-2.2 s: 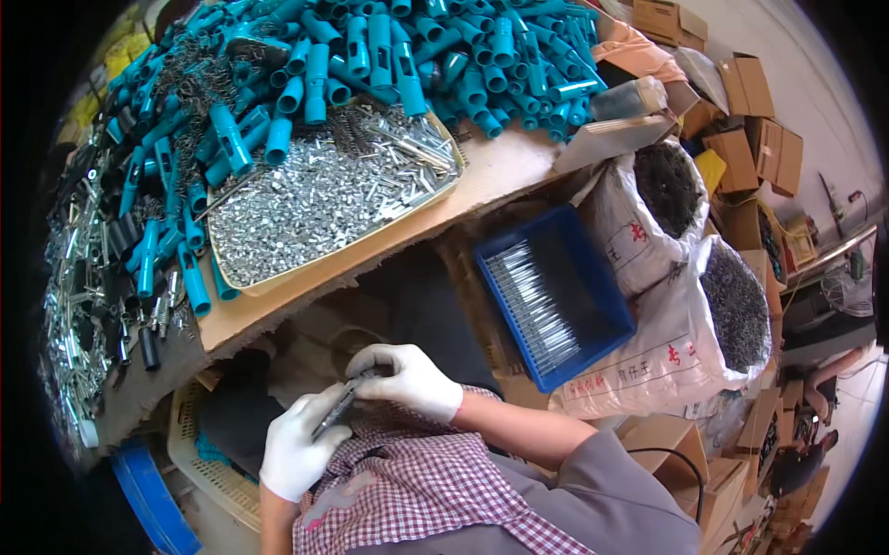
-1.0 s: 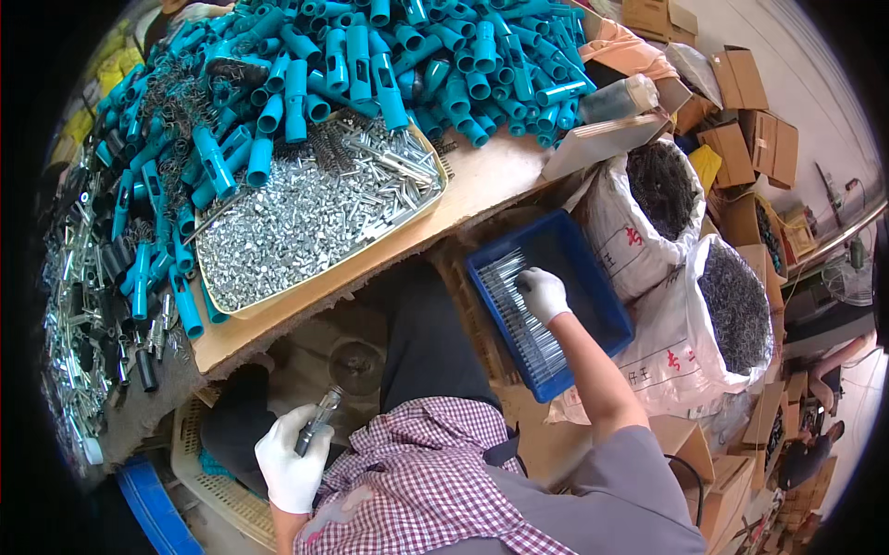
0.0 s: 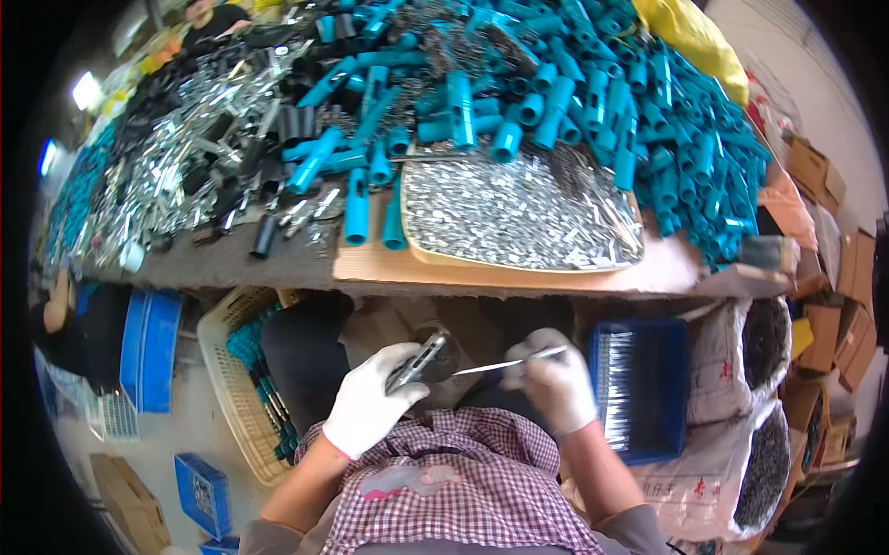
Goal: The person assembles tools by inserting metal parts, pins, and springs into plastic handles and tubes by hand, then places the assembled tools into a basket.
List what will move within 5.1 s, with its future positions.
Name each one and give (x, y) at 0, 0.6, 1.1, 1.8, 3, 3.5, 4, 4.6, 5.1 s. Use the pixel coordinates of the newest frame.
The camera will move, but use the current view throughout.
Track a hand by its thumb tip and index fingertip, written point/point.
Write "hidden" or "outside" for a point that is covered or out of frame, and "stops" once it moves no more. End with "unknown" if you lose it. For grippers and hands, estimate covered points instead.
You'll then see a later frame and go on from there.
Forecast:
slotted steel tube: (417, 362) (313, 356) (322, 386) (331, 403) (325, 378) (320, 368) (334, 412) hidden hidden
thin steel rod: (511, 362) (367, 372) (401, 344) (382, 373) hidden hidden hidden hidden hidden
teal slotted plastic tube: (357, 207) (357, 207) (357, 207) (357, 207) (368, 215) (416, 336) (389, 396) (398, 421) (414, 394)
left hand: (419, 392)/(410, 351) (318, 385)/(305, 349) (331, 406)/(318, 373) (344, 422)/(339, 388) (329, 400)/(321, 371) (325, 392)/(317, 359) (372, 434)/(361, 381) (418, 443)/(412, 390) (402, 429)/(400, 382)
right hand: (534, 361)/(530, 342) (377, 379)/(377, 362) (415, 350)/(415, 332) (378, 390)/(374, 361) (371, 205)/(368, 204) (422, 352)/(407, 317) (402, 405)/(391, 373) (410, 419)/(394, 376) (577, 239)/(577, 235)

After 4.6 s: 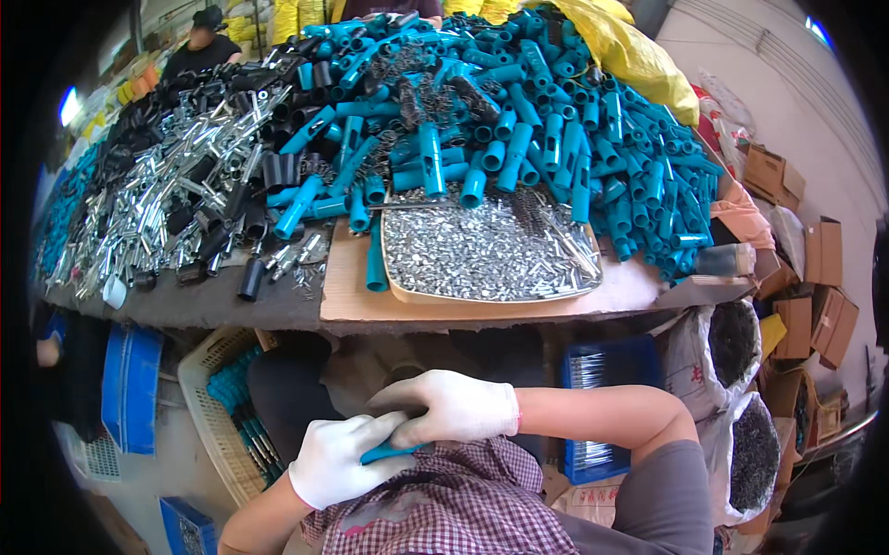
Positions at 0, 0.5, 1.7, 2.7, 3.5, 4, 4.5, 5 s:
teal slotted plastic tube: (392, 448) (404, 422) (396, 452) (385, 438) (403, 435) (405, 397) (404, 396) (409, 406)
left hand: (413, 467)/(403, 418) (396, 456)/(391, 412) (413, 477)/(405, 440) (394, 454)/(384, 434) (399, 457)/(394, 428) (393, 435)/(386, 390) (397, 430)/(390, 387) (400, 433)/(394, 386)
right hand: (404, 444)/(384, 408) (542, 272)/(542, 268) (408, 430)/(389, 420) (418, 435)/(421, 426) (422, 445)/(420, 427) (468, 273)/(472, 263) (490, 249)/(498, 244) (444, 353)/(432, 351)

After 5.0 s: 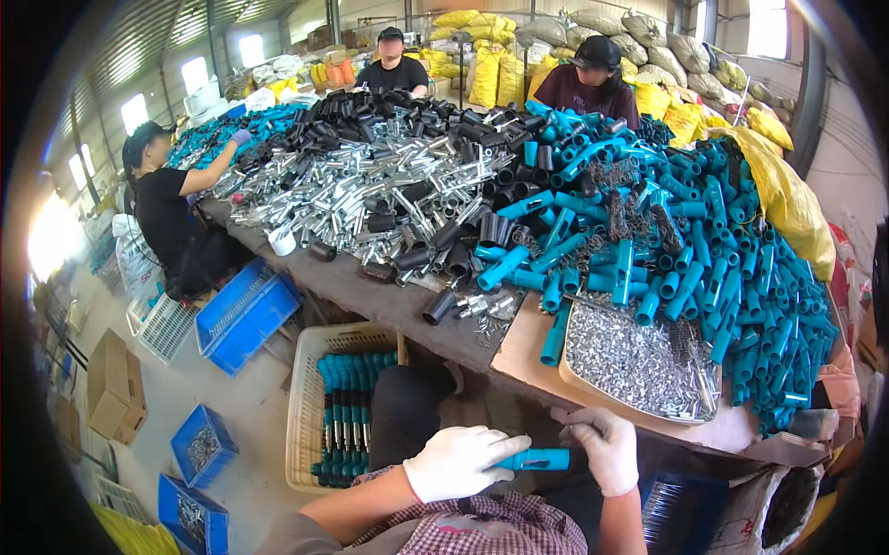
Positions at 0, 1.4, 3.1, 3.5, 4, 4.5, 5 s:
slotted steel tube: hidden hidden hidden (439, 467) (397, 452) (439, 476) (453, 485)
teal slotted plastic tube: (531, 459) (509, 464) (502, 412) (470, 409) (405, 388) (488, 429) (483, 453)
black plastic grip sleeve: (439, 305) (439, 305) (439, 305) (439, 305) (431, 313) (522, 386) (509, 417)
left hand: (508, 478)/(526, 440) (511, 482)/(519, 435) (484, 442)/(487, 411) (449, 426)/(464, 409) (382, 397)/(404, 385) (470, 441)/(481, 424) (472, 436)/(494, 433)
right hand: (575, 430)/(567, 425) (529, 470)/(527, 450) (499, 430)/(517, 422) (451, 407)/(470, 392) (440, 314)/(437, 302) (539, 388)/(525, 358) (521, 435)/(520, 386)

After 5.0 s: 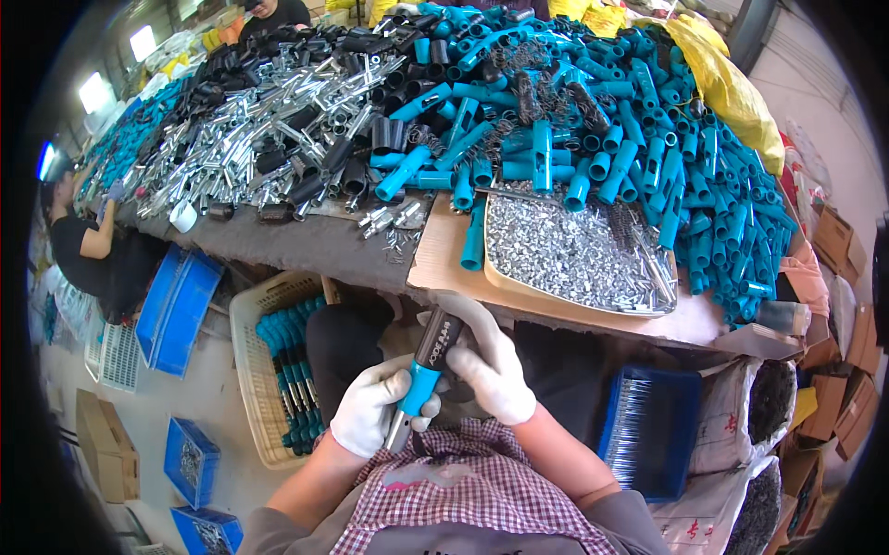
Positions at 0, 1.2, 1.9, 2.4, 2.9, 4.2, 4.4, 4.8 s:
teal slotted plastic tube: (420, 387) (447, 380) (424, 375) (405, 349) (404, 359) (384, 391) (381, 395) (404, 442)
black plastic grip sleeve: (438, 340) (463, 373) (447, 365) (416, 340) (417, 349) (438, 396) (410, 380) (441, 438)
dark coil spring: hidden (619, 239) (476, 337) (447, 313) (452, 321) hidden hidden hidden
teal pistol-grip handle: hidden hidden (593, 92) (580, 102) (670, 112) (511, 413) (488, 354) (517, 428)
left hand: (400, 371)/(429, 360) (463, 402)/(449, 358) (445, 403)/(432, 348) (419, 373)/(409, 332) (421, 381)/(407, 335) (413, 427)/(432, 378) (401, 420)/(394, 384) (412, 431)/(409, 405)
right hand: (455, 359)/(441, 302) (612, 242)/(620, 238) (492, 316)/(476, 309) (584, 127)/(596, 103) (688, 132)/(672, 109) (503, 394)/(476, 378) (538, 358)/(517, 320) (545, 351)/(533, 329)

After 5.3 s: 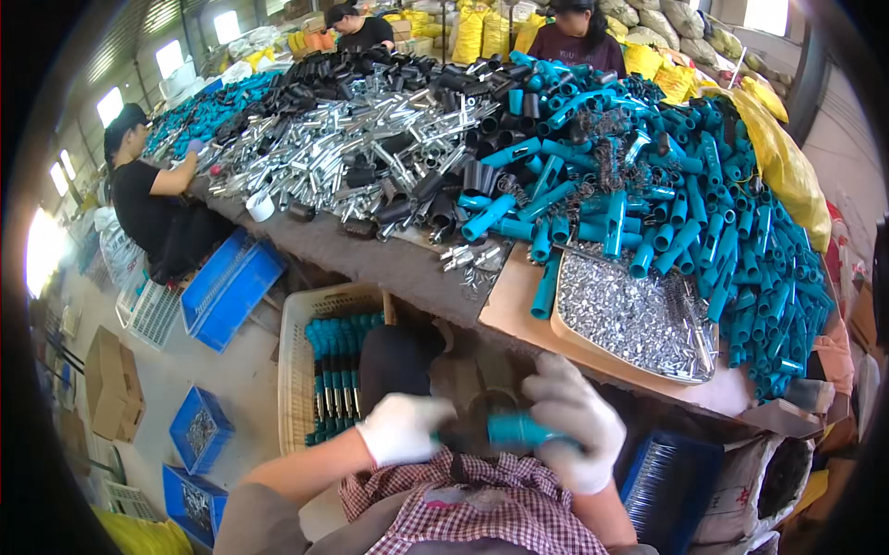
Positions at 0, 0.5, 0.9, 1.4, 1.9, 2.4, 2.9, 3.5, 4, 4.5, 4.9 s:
slotted steel tube: hidden hidden (432, 357) (571, 352) (536, 355) (531, 356) (534, 355) (512, 322) (505, 308) (509, 307) (497, 270)
teal slotted plastic tube: (438, 434) (437, 402) (489, 402) (560, 397) (536, 400) (531, 400) (534, 398) (515, 366) (504, 350) (506, 349) (482, 308)
black plastic grip sleeve: (464, 432) (454, 395) (507, 422) (551, 437) (535, 441) (530, 442) (531, 439) (517, 408) (502, 392) (503, 391) (465, 348)
teal pistol-grip handle: (528, 432) (527, 378) (570, 463) (556, 462) (542, 462) (532, 463) (536, 460) (520, 438) (495, 419) (497, 419) (449, 376)
teal slotted plastic tube: (488, 216) (488, 216) (488, 216) (488, 216) (488, 216) (491, 220) (489, 223) (487, 224) (489, 226) (489, 226) (448, 210)
left hand: (436, 439)/(446, 421) (454, 425)/(462, 404) (484, 414)/(493, 403) (534, 266)/(524, 250) (539, 261)/(546, 236) (530, 246)/(544, 237) (542, 256)/(549, 244) (554, 245)/(564, 237) (568, 228)/(568, 227) (558, 236)/(554, 237) (496, 247)/(496, 237)
right hand: (553, 436)/(545, 396) (556, 445)/(549, 421) (508, 420)/(509, 389) (551, 422)/(541, 395) (527, 422)/(521, 399) (521, 422)/(515, 399) (524, 420)/(517, 399) (512, 390)/(500, 372) (500, 371)/(486, 358) (504, 365)/(487, 354) (490, 316)/(461, 306)

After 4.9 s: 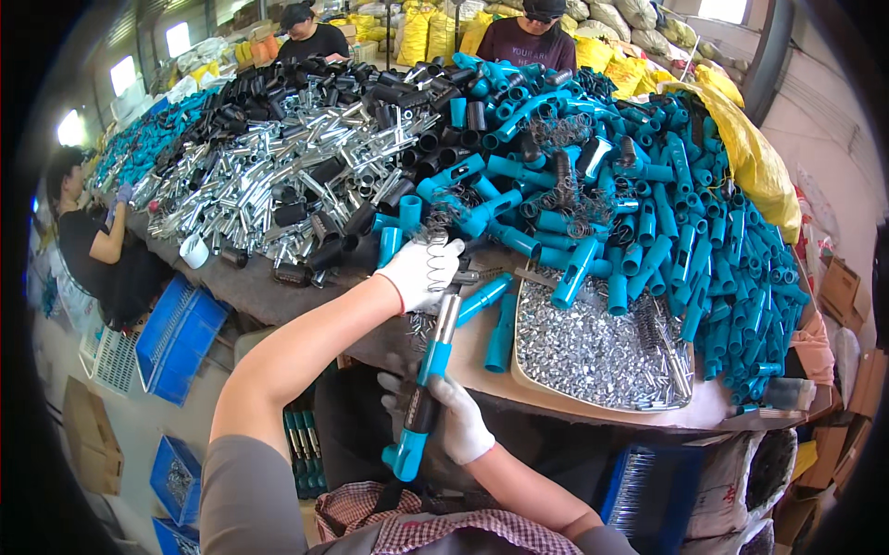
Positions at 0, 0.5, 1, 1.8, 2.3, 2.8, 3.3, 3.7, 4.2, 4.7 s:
slotted steel tube: (447, 318) (462, 307) (479, 312) (478, 305) (491, 318) (504, 398) (531, 407) (450, 415) (453, 434) (455, 459)
teal slotted plastic tube: (435, 362) (438, 341) (455, 351) (462, 349) (464, 361) (493, 443) (515, 450) (472, 446) (479, 454) (484, 471)
black plastic grip sleeve: (421, 408) (411, 384) (435, 396) (442, 390) (440, 392) (480, 481) (504, 483) (488, 476) hidden hidden
teal pistol-grip handle: (406, 455) (377, 429) (402, 439) (413, 424) (414, 410) (468, 509) (493, 509) (506, 499) (558, 467) (577, 479)
teal slotted plastic tube: (389, 246) (346, 261) (346, 261) (346, 261) (346, 261) (360, 252) (484, 208) (505, 218) stops
short steel nozzle: hidden hidden hidden hidden hidden hidden (385, 319) (383, 313) (416, 424) (420, 449)
left hand: (446, 280)/(445, 269) (462, 274)/(456, 266) (248, 353)/(236, 337) (284, 415)/(271, 396) (284, 381)/(278, 369) (363, 270)/(344, 229) (447, 168)/(429, 135) (381, 311)/(377, 298) (406, 414)/(412, 406) (428, 454)/(427, 443)
right hand: (444, 374)/(412, 359) (445, 353)/(420, 337) (469, 365)/(442, 340) (461, 364)/(443, 358) (459, 373)/(442, 366) (495, 459)/(470, 440) (513, 468)/(491, 441) (465, 462)/(458, 423) (465, 463)/(467, 427) (465, 481)/(471, 452)

